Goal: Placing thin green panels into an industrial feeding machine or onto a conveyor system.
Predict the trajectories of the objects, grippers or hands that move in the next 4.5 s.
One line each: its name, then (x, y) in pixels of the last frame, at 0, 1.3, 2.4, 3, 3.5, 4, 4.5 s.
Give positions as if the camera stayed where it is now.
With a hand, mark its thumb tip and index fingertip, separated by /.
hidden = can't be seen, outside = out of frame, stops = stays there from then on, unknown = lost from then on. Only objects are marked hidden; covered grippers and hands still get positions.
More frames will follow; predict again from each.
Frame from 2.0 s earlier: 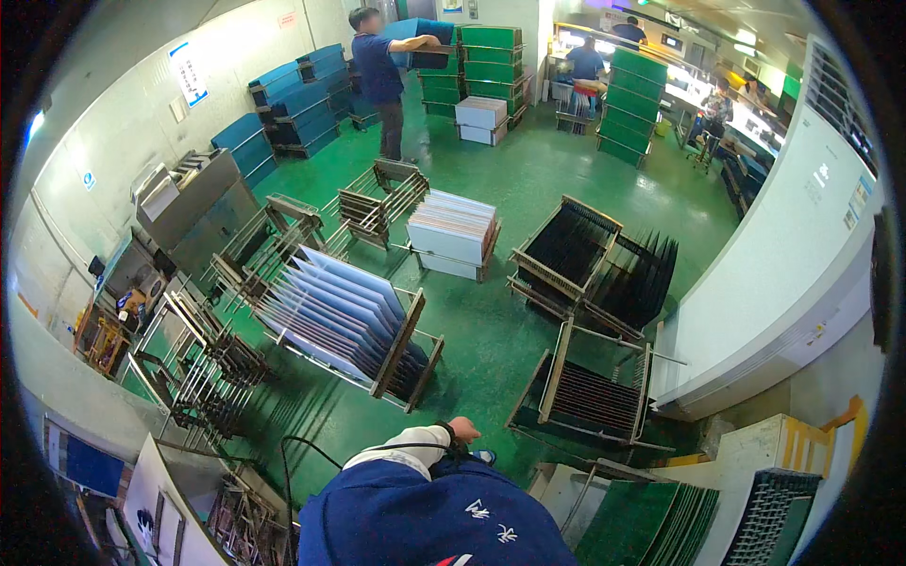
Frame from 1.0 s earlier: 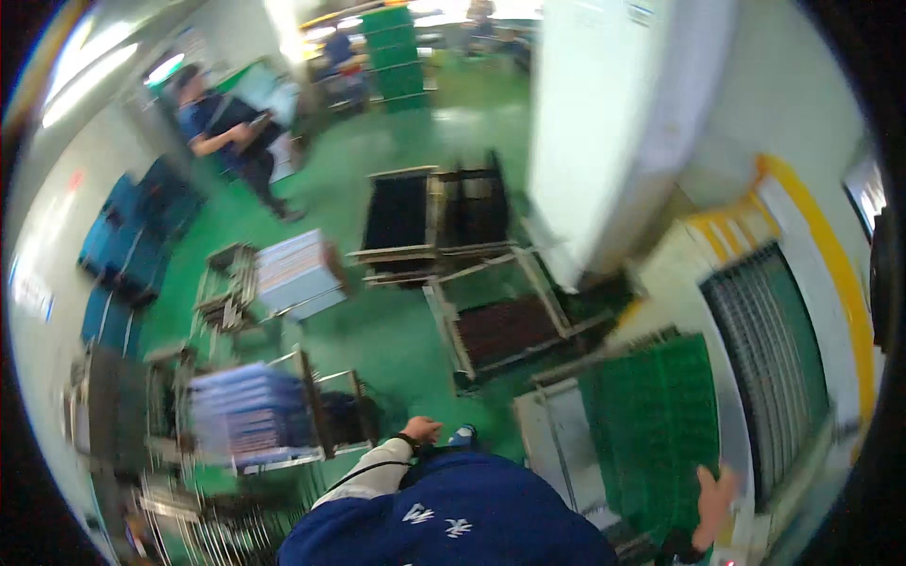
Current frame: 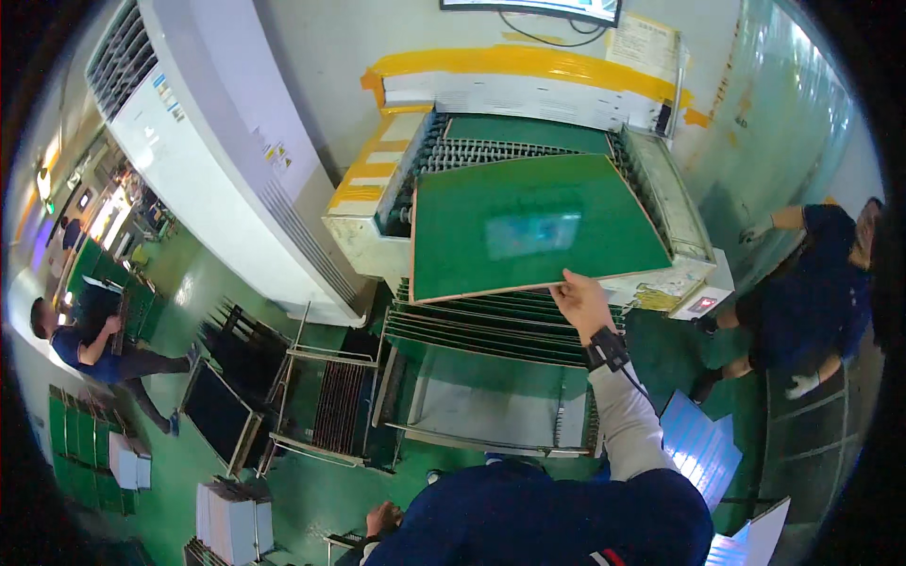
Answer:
thin green panel: (531, 226) (519, 180) stops
thin green panel: (488, 351) (488, 351) (488, 351) (478, 368) (474, 361) (474, 352) (480, 366)
left hand: (401, 515)/(393, 510) (373, 473)/(374, 471) (388, 487)/(388, 483) (399, 513)/(398, 509) (405, 525)/(405, 515) (388, 490)/(392, 487) (375, 457)/(378, 463)
right hand: (568, 271)/(571, 275) (511, 284)/(506, 294) (515, 389)/(511, 360) (507, 376)/(505, 362) (504, 367)/(510, 362) (510, 368)/(514, 361) (512, 364)/(517, 351)

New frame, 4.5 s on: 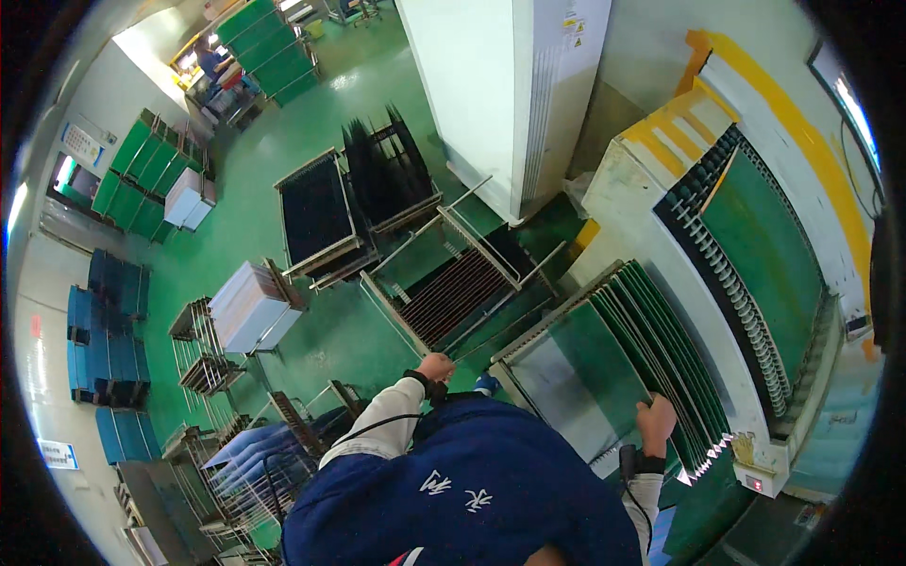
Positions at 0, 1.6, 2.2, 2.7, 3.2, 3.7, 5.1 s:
thin green panel: (606, 371) (635, 382) (634, 384) (677, 414) (791, 354) (749, 366) (752, 317)
left hand: (453, 367)/(449, 372) (452, 369)/(455, 365) (455, 362)/(461, 356) (456, 365)/(457, 366) (461, 364)/(465, 364) (456, 365)/(459, 358) (452, 369)/(457, 362)
right hand: (640, 405)/(651, 398) (633, 408)/(639, 408) (626, 406)/(631, 408) (681, 435)/(683, 438) (770, 475)/(777, 459) (723, 432)/(721, 431) (716, 362)/(709, 361)

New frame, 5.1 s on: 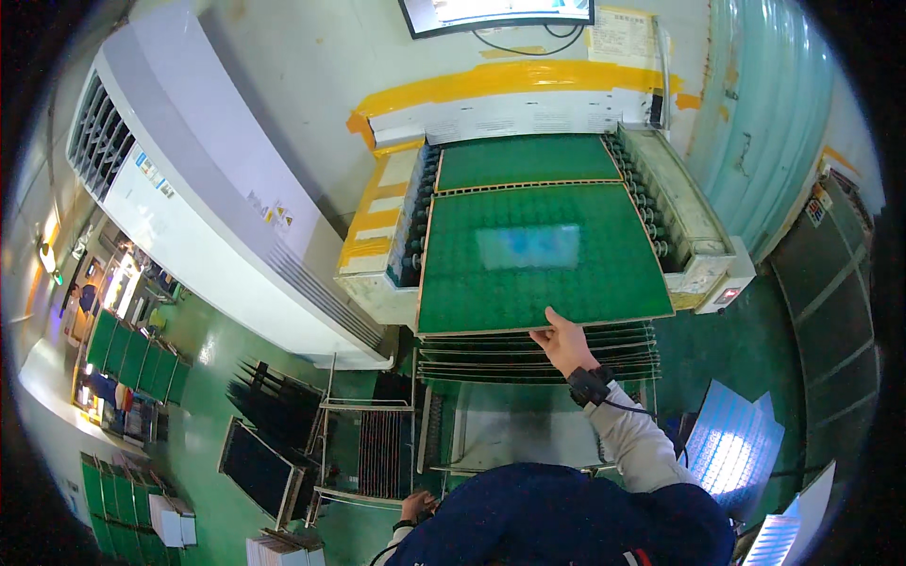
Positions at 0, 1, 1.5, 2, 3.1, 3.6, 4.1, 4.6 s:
thin green panel: (538, 255) (545, 250) (536, 251) (510, 245) stops
thin green panel: (531, 381) (531, 381) (531, 381) (531, 381) (498, 394) (495, 400) (503, 402) (505, 399)
left hand: (431, 497)/(430, 489) (431, 499)/(432, 490) (433, 498)/(431, 496) (430, 497)/(432, 496) (435, 492)/(439, 495) (435, 491)/(439, 495) (435, 501)/(438, 506) (436, 494)/(439, 498)
right hand: (552, 310)/(547, 316) (560, 307)/(559, 312) (562, 304)/(561, 308) (540, 343)/(535, 351) (546, 394)/(550, 382) (547, 395)/(553, 384) (544, 387)/(549, 375) (546, 387)/(552, 372)

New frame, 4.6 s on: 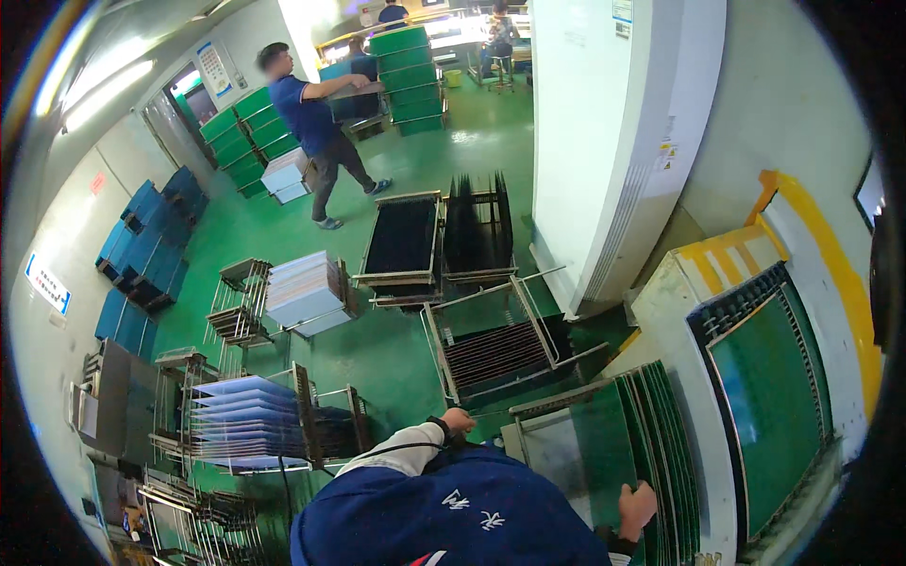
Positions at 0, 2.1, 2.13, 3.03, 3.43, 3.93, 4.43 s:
thin green panel: (604, 456) (607, 457) (607, 457) (606, 456) (605, 457) (619, 460) (682, 454)
right hand: (626, 488)/(639, 487) (628, 486)/(641, 486) (628, 486)/(641, 486) (625, 487)/(638, 486) (626, 488)/(639, 484) (645, 493)/(662, 485) (703, 533)/(722, 520)

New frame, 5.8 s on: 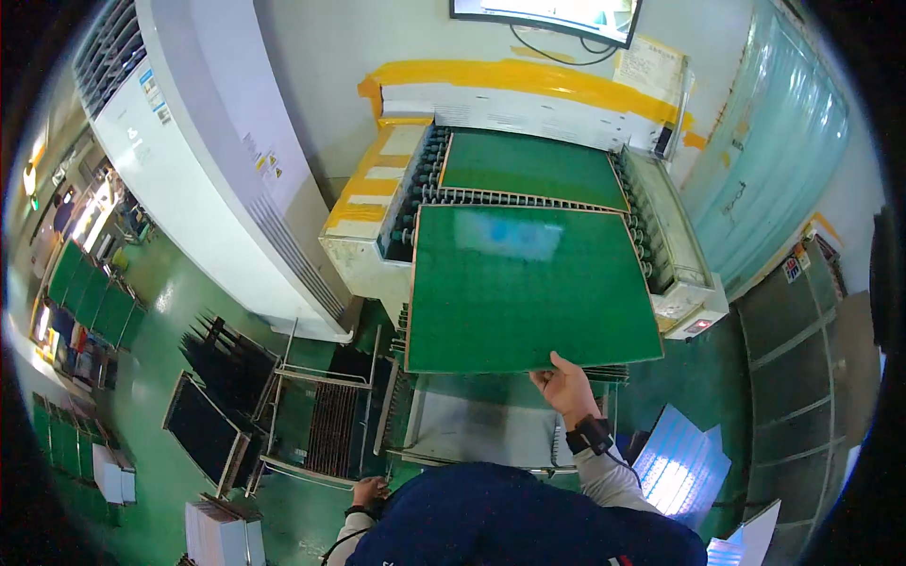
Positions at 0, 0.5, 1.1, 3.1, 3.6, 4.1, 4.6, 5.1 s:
thin green panel: (528, 287) (530, 272) (545, 258) (540, 245) (524, 230) stops
thin green panel: hidden hidden (502, 367) (502, 367) (502, 367) (490, 370) stops
right hand: (560, 353)/(550, 354) (543, 342)/(531, 348) (550, 325)/(542, 333) (551, 306)/(539, 315) (509, 379)/(510, 365) (511, 387)/(519, 379) stops

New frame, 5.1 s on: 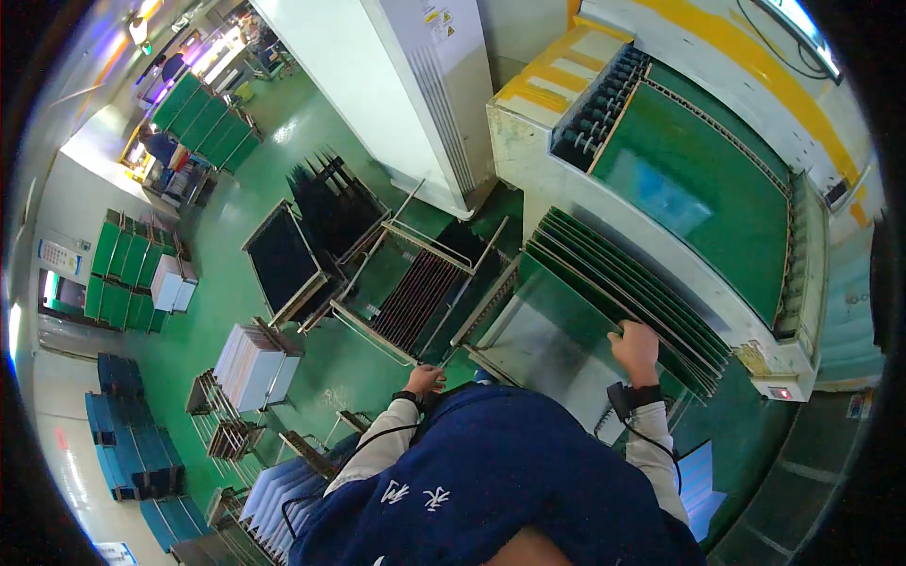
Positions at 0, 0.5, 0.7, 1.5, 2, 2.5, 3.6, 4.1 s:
thin green panel: (592, 311) (587, 310) (598, 308) (606, 315) stops

